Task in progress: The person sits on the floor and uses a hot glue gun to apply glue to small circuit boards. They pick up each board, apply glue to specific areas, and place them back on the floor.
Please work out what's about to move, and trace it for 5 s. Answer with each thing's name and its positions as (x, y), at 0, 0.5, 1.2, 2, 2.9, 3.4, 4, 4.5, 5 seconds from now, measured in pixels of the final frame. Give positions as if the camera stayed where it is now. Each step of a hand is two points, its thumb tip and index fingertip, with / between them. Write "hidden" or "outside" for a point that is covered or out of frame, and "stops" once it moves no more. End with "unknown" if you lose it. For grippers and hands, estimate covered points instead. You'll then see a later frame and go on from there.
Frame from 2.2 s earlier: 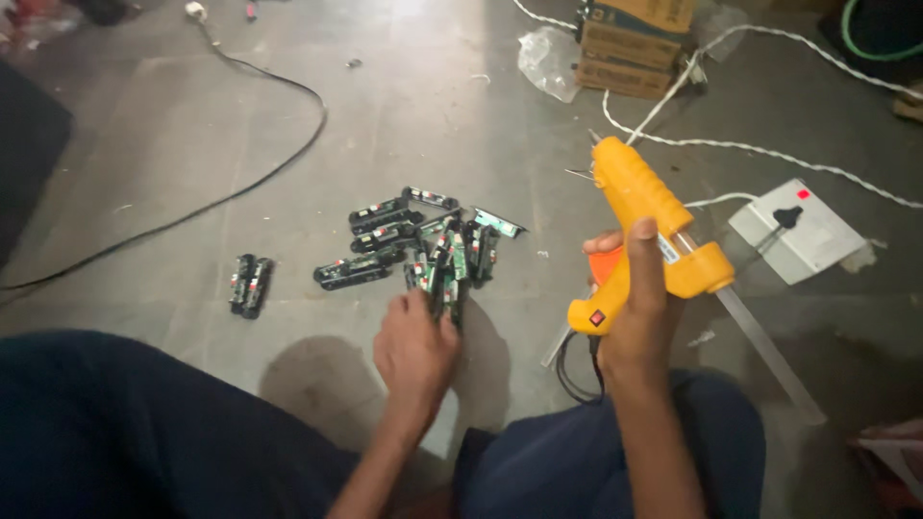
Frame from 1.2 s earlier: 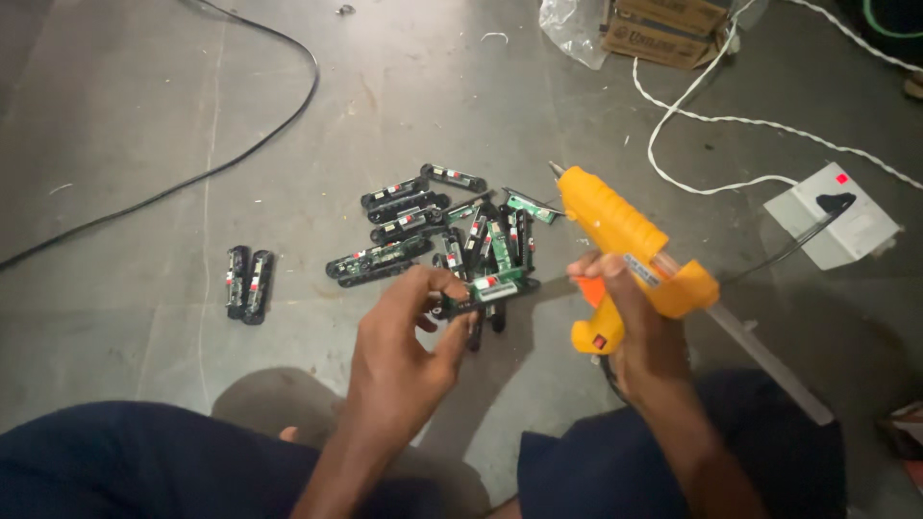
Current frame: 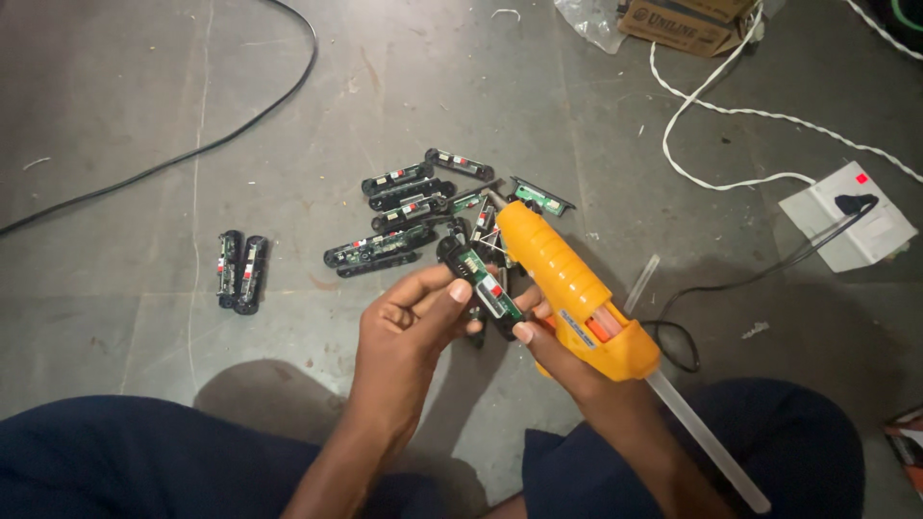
yellow hot glue gun: (568, 291) (560, 299) (564, 317) (553, 319) stops
small green circuit board in black holder: (483, 288) (472, 281) (424, 267) (440, 283) (458, 286) (465, 288) stops
left hand: (460, 288)/(475, 274) (448, 279)/(455, 279) (417, 271)/(420, 252) (441, 281)/(437, 266) (452, 292)/(445, 269) stops
right hand: (521, 336)/(531, 315) (525, 338)/(532, 323) (544, 370)/(537, 345) (531, 349)/(545, 333) (523, 345)/(539, 333) (525, 345)/(551, 341) stops

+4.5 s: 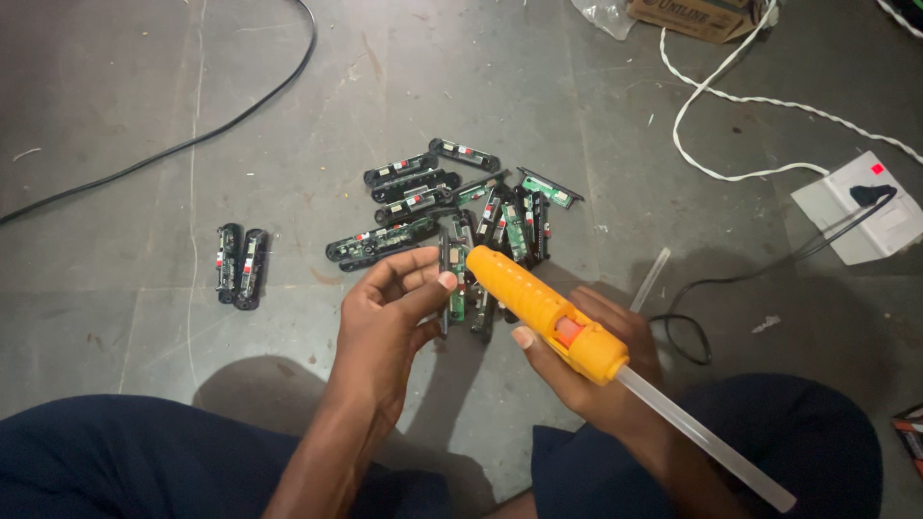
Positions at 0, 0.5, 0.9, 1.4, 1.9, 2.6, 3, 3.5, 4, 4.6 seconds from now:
yellow hot glue gun: (545, 313) (544, 315) (545, 314) (546, 314) (559, 307) (657, 265) (598, 302) (584, 304) (579, 303) (576, 308)
small green circuit board in black holder: (454, 283) (453, 284) (454, 283) (454, 283) (454, 281) (437, 263) (443, 256) (450, 261) stops
left hand: (448, 280)/(440, 255) (445, 279)/(439, 256) (443, 277)/(440, 255) (442, 279)/(441, 257) (440, 280)/(446, 259) (422, 269)/(426, 251) (428, 268)/(430, 245) (436, 275)/(437, 253) stops
right hand: (519, 338)/(550, 337) (515, 338)/(547, 336) (519, 338)/(549, 337) (521, 340)/(544, 335) (542, 339)/(558, 330) (648, 280)/(621, 280) (582, 330)/(576, 318) (566, 338)/(568, 325) (556, 353)/(561, 323) (575, 357)/(547, 333)

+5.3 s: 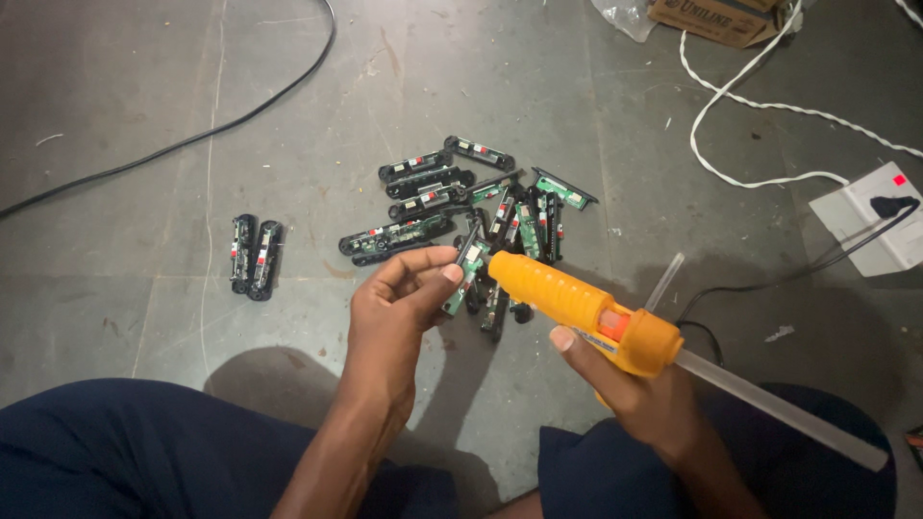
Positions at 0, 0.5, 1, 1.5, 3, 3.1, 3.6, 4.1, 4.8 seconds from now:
yellow hot glue gun: (586, 311) (584, 314) (589, 311) (582, 317) (588, 313) (581, 318) (572, 325) stops
right hand: (576, 360)/(556, 334) (572, 364)/(556, 337) (575, 361)/(559, 335) (574, 366)/(552, 341) (562, 368)/(560, 336) (562, 354)/(571, 329) (547, 355)/(564, 344) stops

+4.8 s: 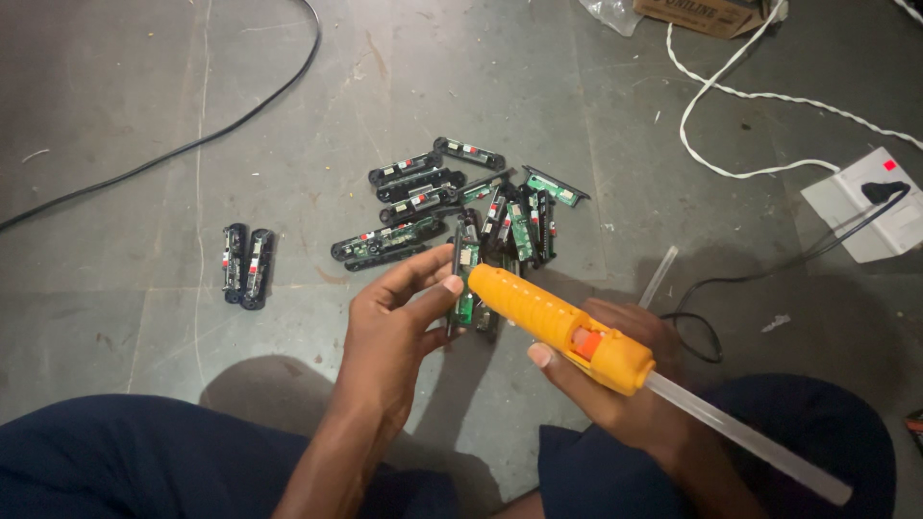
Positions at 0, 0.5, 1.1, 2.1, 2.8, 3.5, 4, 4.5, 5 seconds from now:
yellow hot glue gun: (560, 324) (563, 325) (569, 323) (585, 312) (648, 273) (616, 288) (590, 308) (576, 315) (566, 319)
small green circuit board in black holder: (463, 281) (461, 281) (461, 281) (448, 276) (440, 275) (445, 266) (435, 260) (446, 265) (458, 266)
left hand: (456, 282)/(456, 250) (452, 281)/(453, 249) (452, 281)/(453, 253) (438, 277)/(438, 245) (428, 281)/(440, 246) (427, 271)/(434, 251) (415, 271)/(420, 254) (428, 278)/(432, 259) (437, 286)/(441, 268)
right hand: (535, 357)/(560, 348) (538, 357)/(561, 347) (545, 354)/(566, 345) (556, 362)/(553, 323) (624, 295)/(612, 292) (591, 317)/(585, 314) (579, 341)/(572, 326) (562, 353)/(563, 330) (546, 358)/(559, 327)

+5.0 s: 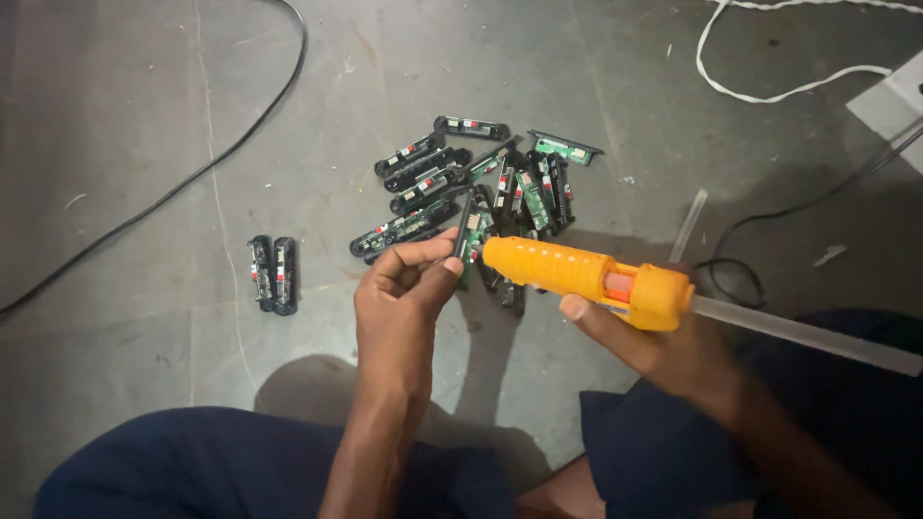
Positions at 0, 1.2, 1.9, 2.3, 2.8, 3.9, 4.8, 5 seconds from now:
small green circuit board in black holder: (470, 242) (471, 248) (460, 239) (460, 235) (454, 232) (453, 236) stops
left hand: (452, 264)/(453, 246) (480, 281)/(466, 226) (485, 263)/(451, 218) (483, 257)/(452, 217) (478, 253)/(446, 212) (477, 258)/(445, 217) (469, 258)/(432, 216) (469, 259)/(432, 215)
right hand: (572, 322)/(583, 290) (557, 321)/(583, 300) (563, 324)/(594, 311) (567, 321)/(593, 305) (564, 321)/(595, 308) (564, 323)/(597, 312) (565, 323)/(590, 307) (565, 323)/(587, 306)

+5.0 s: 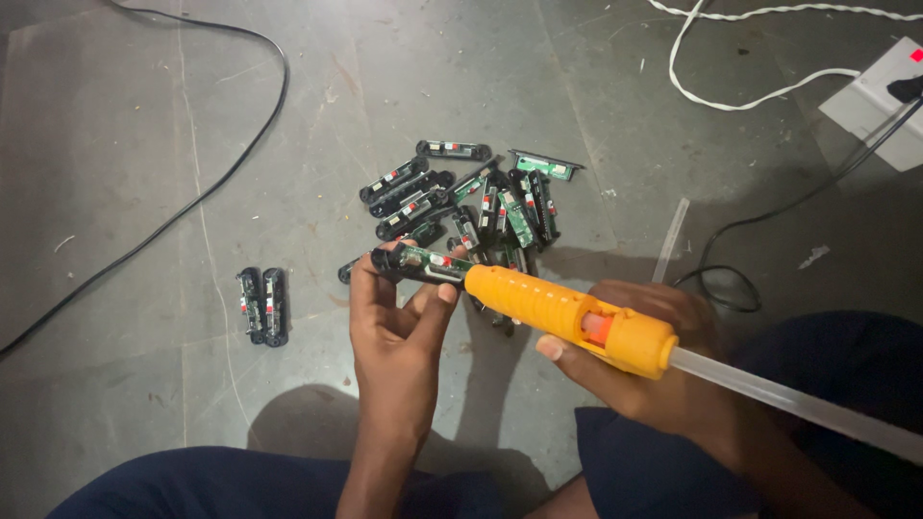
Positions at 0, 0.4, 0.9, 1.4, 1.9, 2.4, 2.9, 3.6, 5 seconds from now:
yellow hot glue gun: (571, 317) (572, 314) (571, 310) (571, 313) (594, 292) (654, 254) (683, 242) (782, 209) (591, 306)
small green circuit board in black holder: (428, 267) (429, 265) (434, 265) (419, 261) (406, 259) (383, 263) (376, 260) (368, 260) (429, 259)
left hand: (450, 287)/(411, 245) (448, 290)/(405, 243) (454, 291)/(414, 249) (442, 282)/(394, 243) (430, 277)/(382, 243) (403, 279)/(359, 246) (397, 283)/(317, 234) (387, 281)/(303, 228) (450, 288)/(371, 215)
right hand: (549, 349)/(571, 330) (548, 349)/(568, 326) (546, 348)/(563, 320) (551, 350)/(562, 317) (596, 329)/(596, 325) (627, 277)/(615, 262) (722, 261)/(636, 264) (848, 218)/(732, 278) (580, 342)/(590, 324)

